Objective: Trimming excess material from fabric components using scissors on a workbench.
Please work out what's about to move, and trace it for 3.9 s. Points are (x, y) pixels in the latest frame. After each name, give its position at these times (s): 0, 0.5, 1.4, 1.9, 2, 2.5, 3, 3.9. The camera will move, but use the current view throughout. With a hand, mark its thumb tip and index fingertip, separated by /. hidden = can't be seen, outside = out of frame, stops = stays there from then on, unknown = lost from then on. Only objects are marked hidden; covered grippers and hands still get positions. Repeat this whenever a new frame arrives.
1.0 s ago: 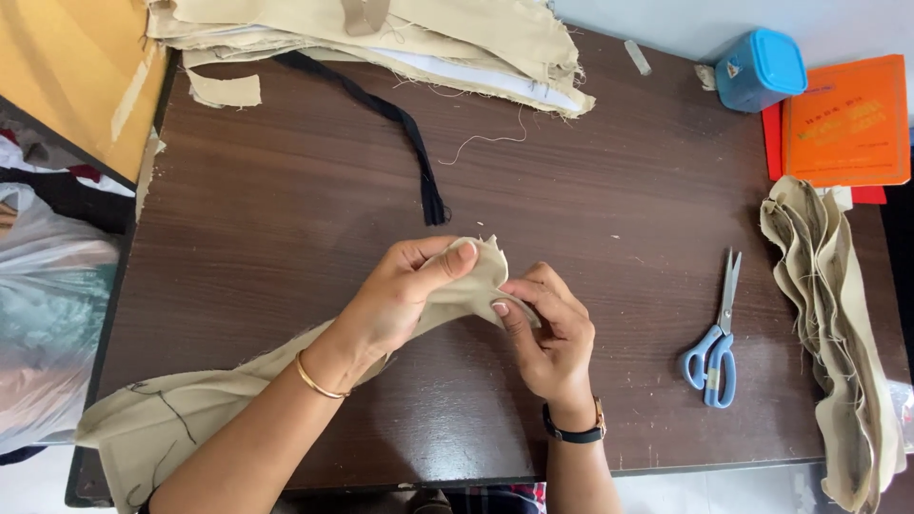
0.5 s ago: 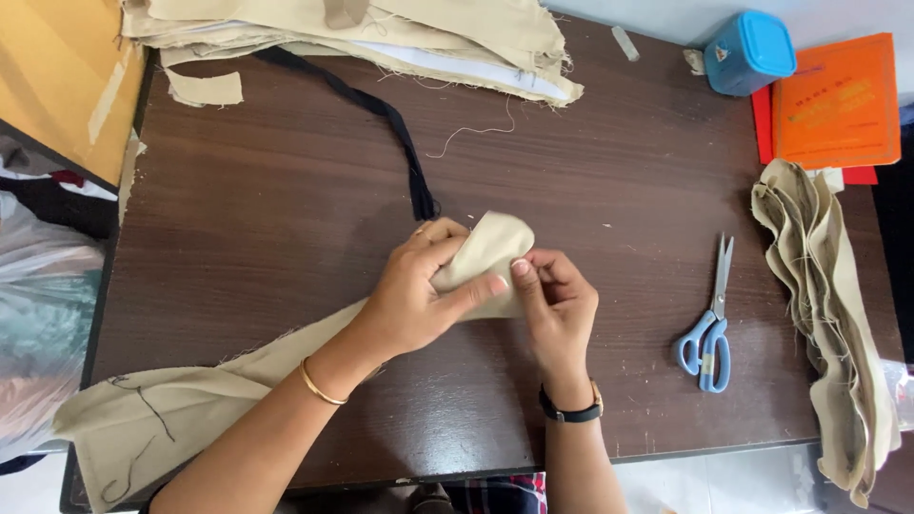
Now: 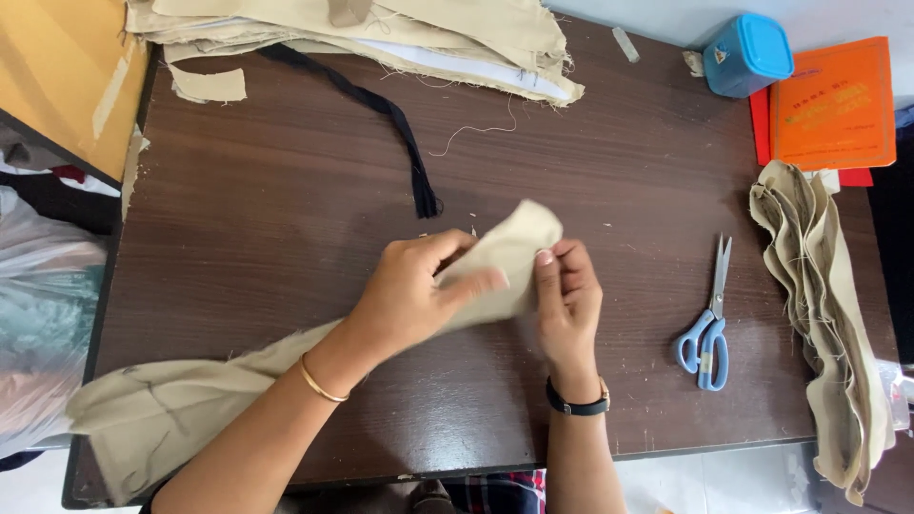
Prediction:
long beige stitched fabric piece: (303, 347) (469, 287) (508, 257) (532, 288) (534, 288) (533, 258) (537, 248) (707, 272)
left hand: (495, 271)/(479, 264) (471, 337)/(473, 277) (432, 274)/(430, 248) (418, 264)/(403, 252) (410, 278)/(398, 261) (372, 211)/(360, 200) (335, 173)/(342, 196) (363, 177)/(385, 173)
right hand: (555, 254)/(543, 257) (623, 232)/(619, 237) (673, 250)/(684, 248) (688, 257)/(701, 253) (691, 259)/(702, 256) (693, 261)/(699, 259) (702, 265)/(707, 264) (748, 400)/(761, 381)

